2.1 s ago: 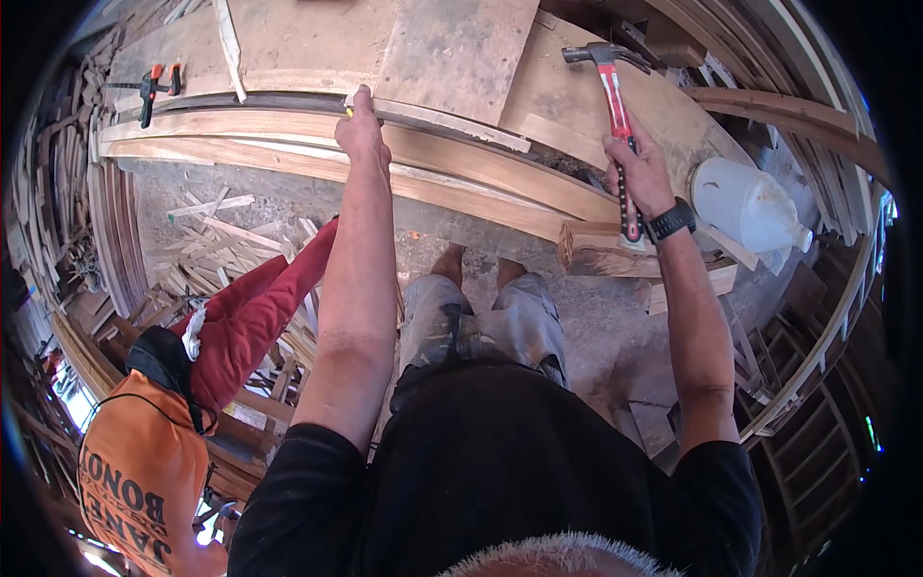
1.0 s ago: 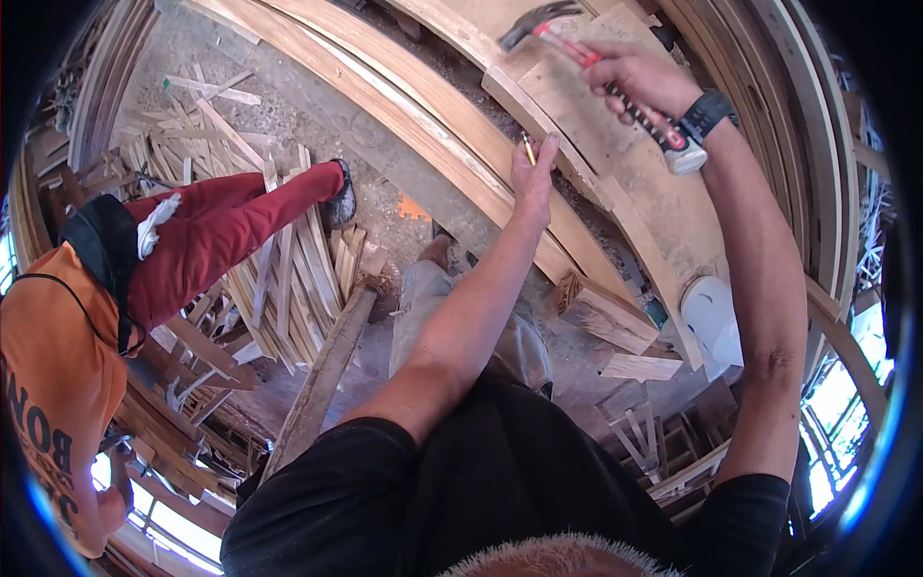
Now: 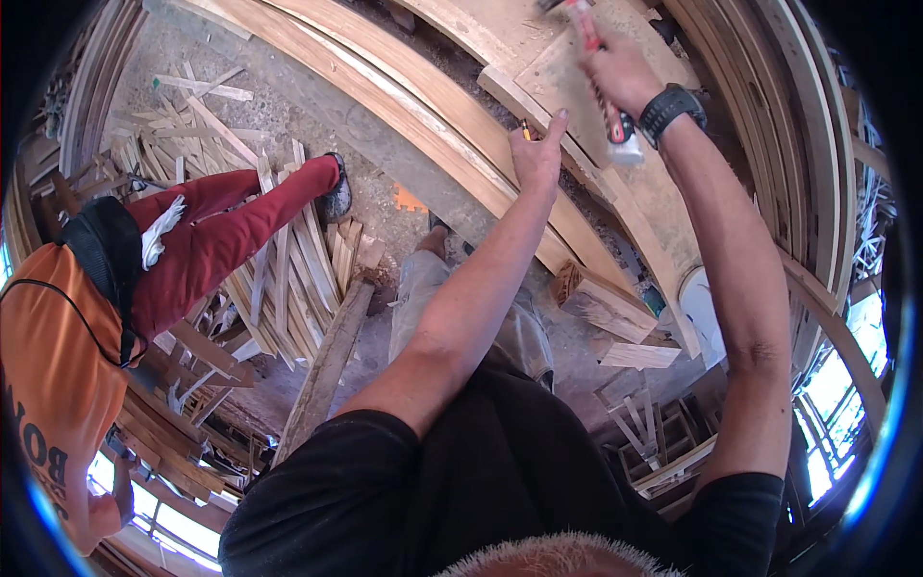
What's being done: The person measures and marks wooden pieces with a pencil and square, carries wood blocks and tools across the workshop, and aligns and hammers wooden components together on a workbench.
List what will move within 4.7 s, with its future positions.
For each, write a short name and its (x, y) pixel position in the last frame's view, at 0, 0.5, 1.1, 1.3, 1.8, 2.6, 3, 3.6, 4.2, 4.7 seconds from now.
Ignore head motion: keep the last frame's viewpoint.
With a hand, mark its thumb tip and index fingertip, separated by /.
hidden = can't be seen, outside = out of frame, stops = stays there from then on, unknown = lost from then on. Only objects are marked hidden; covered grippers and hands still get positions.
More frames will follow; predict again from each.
red-handled claw hammer: (598, 61) (559, 103) (676, 209) (665, 216) (654, 221) stops
yellow pencil: (526, 133) (507, 149) (483, 169) (475, 176) (464, 157) (393, 247) hidden hidden hidden hidden
plywood jig with wooden cleats: (584, 87) (586, 65) (575, 80) (577, 83) (558, 86) (447, 200) (578, 299) (533, 391) (535, 359) (529, 358)
left hand: (566, 110)/(537, 125) (548, 110)/(514, 127) (486, 79)/(461, 99) (490, 80)/(477, 95) (468, 76)/(466, 87) (375, 186)/(390, 180) (468, 224)/(469, 221) (390, 250)/(377, 255) (421, 240)/(404, 233) (414, 247)/(401, 241)
right hand: (583, 48)/(581, 40) (551, 106)/(528, 90) (661, 218)/(666, 205) (654, 226)/(656, 219) (593, 134)/(602, 132) (508, 248)/(547, 198) (575, 354)/(620, 328) (519, 409)/(545, 398) (536, 360)/(548, 368) (534, 356)/(546, 365)

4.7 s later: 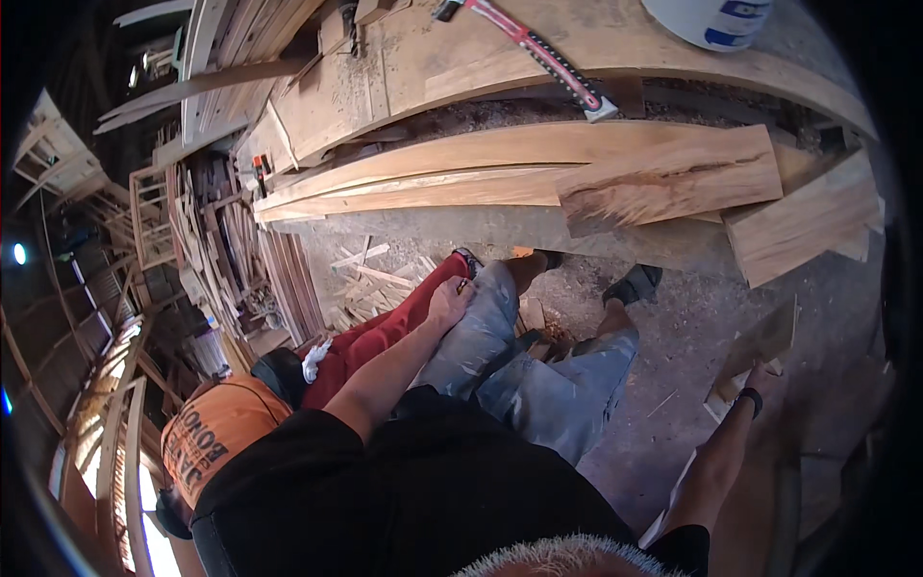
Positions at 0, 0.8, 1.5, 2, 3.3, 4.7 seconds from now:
red-handled claw hammer: (526, 40) (526, 40) (526, 40) (476, 22) (342, 28) (349, 46)
yellow pencil: hidden hidden hidden (387, 132) (368, 130) (384, 117)
plywood jig with wooden cleats: (756, 358) (765, 322) stops
left hand: (472, 280)/(468, 281) (517, 266)/(514, 266) (459, 192)/(472, 196) (352, 87)/(368, 82) (373, 77)/(367, 76) (375, 74)/(376, 75)
right hand: (756, 352)/(780, 358) (701, 268)/(706, 256) (619, 151)/(643, 113) (529, 34)/(573, 21) (253, 15)/(262, 15) (278, 35)/(284, 37)

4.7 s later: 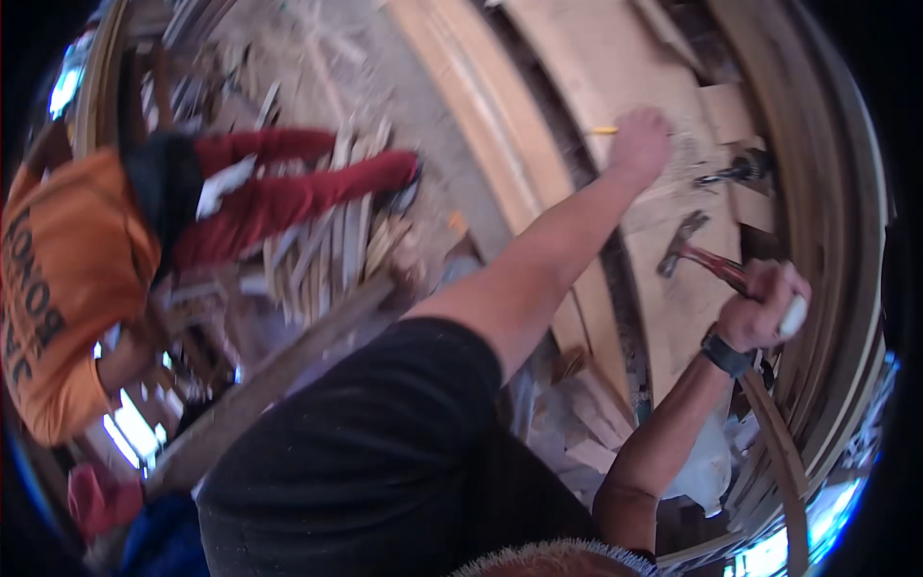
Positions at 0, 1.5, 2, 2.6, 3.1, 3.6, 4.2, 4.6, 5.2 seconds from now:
red-handled claw hammer: (728, 271) (598, 275) (596, 280) (616, 277) (707, 325) (732, 317) (751, 218) (757, 228) (743, 267)
yellow pencil: (606, 131) (428, 253) (415, 245) (399, 235) (579, 189) (613, 172) (611, 175) (604, 169) (585, 137)
small wood scrap: hidden hidden hidden hidden (671, 219) (702, 205) stops
left hand: (666, 136)/(662, 131) (433, 249)/(429, 250) (463, 198)/(455, 181) (410, 231)/(402, 218) (663, 212)/(675, 186) (692, 197)/(685, 182) (687, 205)/(682, 187) (680, 196)/(675, 183) (656, 150)/(657, 144)
right hand: (787, 266)/(779, 273) (540, 275)/(544, 276) (571, 292)/(560, 296) (577, 313)/(592, 325) (733, 368)/(720, 371) (779, 347)/(764, 351) (821, 170)/(820, 195) (836, 197)/(830, 220) (804, 294)/(784, 310)

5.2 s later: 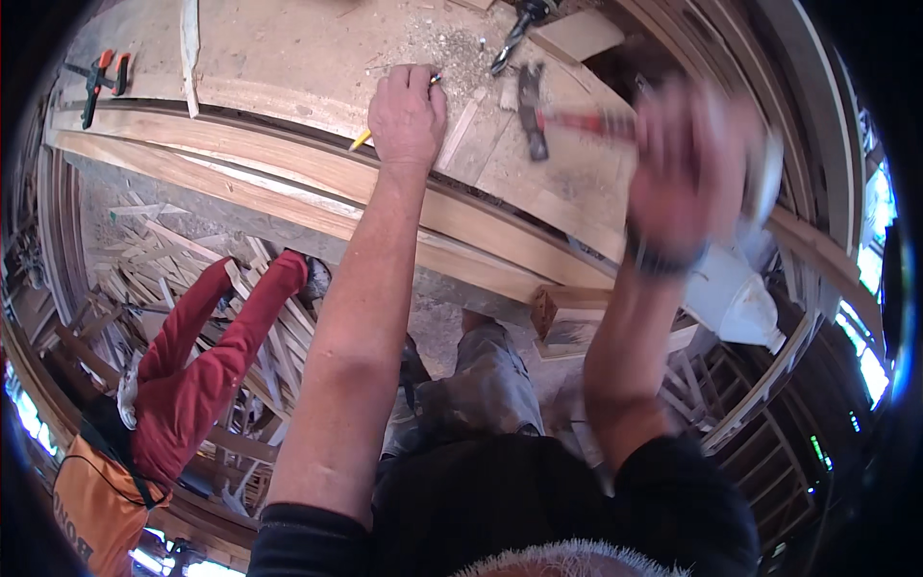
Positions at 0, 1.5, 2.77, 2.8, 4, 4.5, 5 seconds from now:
red-handled claw hammer: (613, 127) (662, 233) (579, 87) (567, 76) (494, 41) (503, 20) (489, 36)
yellow pencil: (362, 137) (421, 226) (440, 53) stops
small wood scrap: (509, 95) (509, 95) (465, 61) stops
long steel nail: hidden (516, 157) (563, 148) stops
left hand: (436, 77)/(432, 70) (504, 190)/(502, 181) (454, 69)/(456, 37) (457, 69)/(459, 36) (457, 63)/(469, 33) (455, 69)/(469, 40) (462, 73)/(474, 40)
right hand: (719, 108)/(705, 148) (751, 260)/(729, 277) (739, 14)/(733, 52) outside/(720, 27) unknown

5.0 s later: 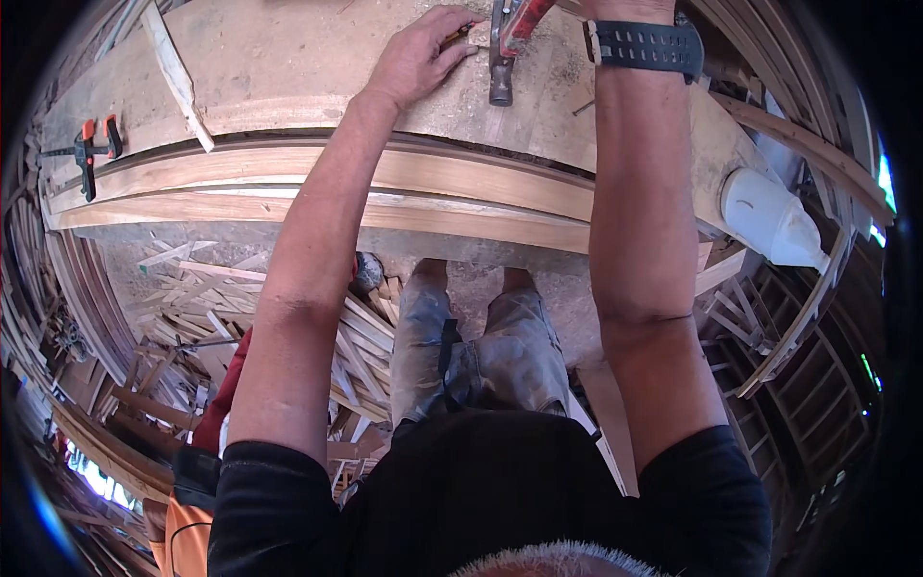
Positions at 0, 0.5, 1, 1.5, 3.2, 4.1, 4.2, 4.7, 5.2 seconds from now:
red-handled claw hammer: (531, 14) (573, 14) hidden hidden (640, 123) (673, 151) stops
yellow pencil: (454, 35) (457, 34) hidden hidden (546, 68) (333, 137) (335, 141) (328, 143) (278, 150)
small wood scrap: (480, 36) (483, 36) (493, 40) hidden (575, 97) (607, 104) stops
left hand: (483, 47)/(485, 13) (474, 42)/(484, 14) (480, 51)/(489, 25) (471, 55)/(472, 28) (579, 95)/(567, 67) (375, 45)/(366, 37) (392, 48)/(376, 40) (390, 53)/(380, 49) (321, 60)/(312, 59)

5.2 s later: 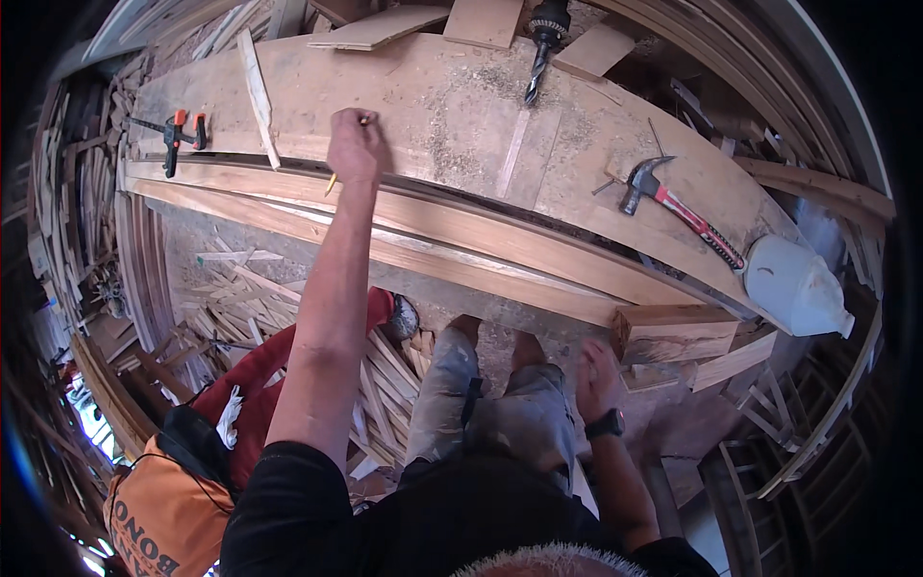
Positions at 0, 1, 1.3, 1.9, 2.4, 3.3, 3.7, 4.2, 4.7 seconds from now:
yellow pencil: (332, 182) hidden hidden hidden hidden hidden hidden hidden (472, 287)
thick wooden block with dark grain: (675, 335) (684, 338) (671, 342) (559, 305) (450, 236) (500, 224) (504, 229) (528, 241) (547, 246)
white plastic jug: (795, 287) (795, 287) (795, 287) (795, 287) (795, 287) (795, 287) (795, 287) (804, 299) (795, 330)
left hand: (376, 113)/(369, 111) (585, 305)/(584, 309) (585, 299)/(584, 300) (501, 285)/(508, 255) (354, 215)/(403, 198) (376, 207)/(404, 192) (382, 209)/(403, 189) (407, 205)/(421, 183) (436, 195)/(454, 176)
right hand: (586, 354)/(586, 340) (677, 315)/(688, 362) (661, 346)/(676, 342) (579, 353)/(603, 262) (628, 201)/(656, 156) (624, 173)/(640, 159) (683, 165)/(710, 160) (827, 262)/(827, 250) (829, 360)/(827, 353)

